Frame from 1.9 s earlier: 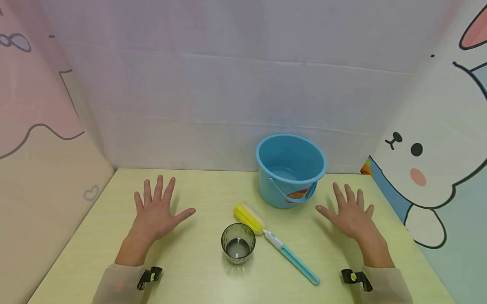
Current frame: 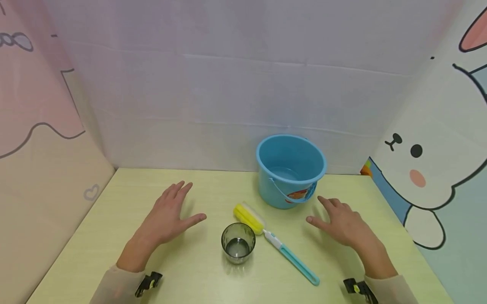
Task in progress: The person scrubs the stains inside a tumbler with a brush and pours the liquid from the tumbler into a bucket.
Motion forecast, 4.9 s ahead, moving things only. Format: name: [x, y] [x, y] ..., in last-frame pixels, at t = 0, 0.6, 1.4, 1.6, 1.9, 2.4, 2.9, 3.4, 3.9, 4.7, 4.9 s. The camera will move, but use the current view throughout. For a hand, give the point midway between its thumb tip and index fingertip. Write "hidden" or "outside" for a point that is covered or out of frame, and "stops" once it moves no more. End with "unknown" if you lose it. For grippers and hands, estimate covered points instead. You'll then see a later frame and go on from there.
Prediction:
yellow sponge brush with teal handle: [272, 239] [272, 239] [272, 239] [272, 239] [273, 238] [272, 237] [273, 229] [275, 220] [282, 210] [289, 205] [290, 208]
left hand: [196, 199] [215, 217] [233, 240] [235, 242] [236, 242] [237, 243] [238, 242] [239, 241] stops
right hand: [312, 208] [298, 223] [287, 251] [288, 257] [290, 260] [291, 258] [291, 242] [294, 229] [301, 221] [314, 209] [317, 208]

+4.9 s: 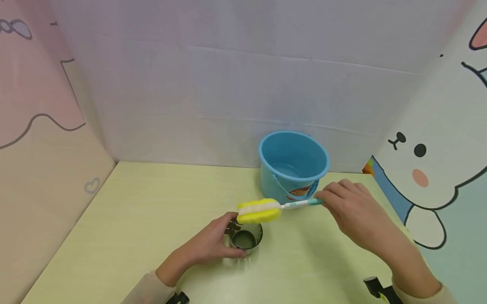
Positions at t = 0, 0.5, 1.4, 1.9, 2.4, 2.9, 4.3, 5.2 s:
yellow sponge brush with teal handle: [292, 205] [289, 211] [278, 217] [277, 210] [279, 211] [279, 215] [265, 218] [260, 218]
right hand: [319, 206] [313, 205] [291, 210] [291, 204] [295, 203] [293, 205] [277, 209] [272, 209]

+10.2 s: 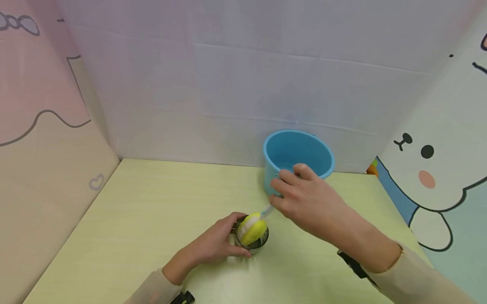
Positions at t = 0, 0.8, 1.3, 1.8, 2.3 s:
yellow sponge brush with teal handle: [269, 210] [277, 212] [273, 205] [280, 203] [284, 209]
right hand: [282, 201] [288, 200] [287, 197] [295, 197] [299, 203]

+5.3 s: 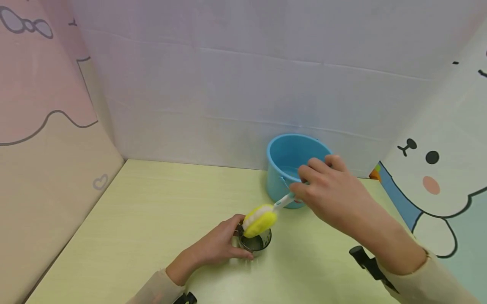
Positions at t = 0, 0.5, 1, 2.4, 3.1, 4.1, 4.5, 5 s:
yellow sponge brush with teal handle: [285, 201] [300, 206] [297, 213] [302, 208] [311, 215] [320, 221] [322, 231] [322, 230]
right hand: [298, 197] [314, 201] [309, 207] [315, 204] [329, 212] [337, 221] [339, 237] [339, 237]

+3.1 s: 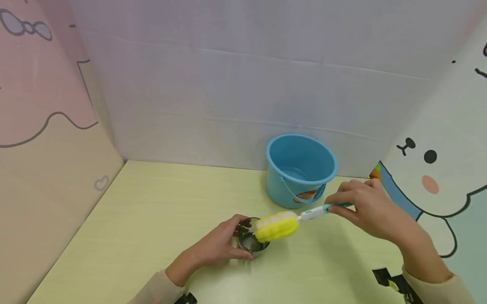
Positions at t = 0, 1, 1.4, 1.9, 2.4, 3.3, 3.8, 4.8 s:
yellow sponge brush with teal handle: [309, 215] [318, 221] [320, 230] [320, 230] [321, 222] [311, 225] [311, 231] [311, 230]
right hand: [327, 211] [335, 220] [337, 236] [337, 236] [339, 230] [326, 232] [325, 238] [323, 238]

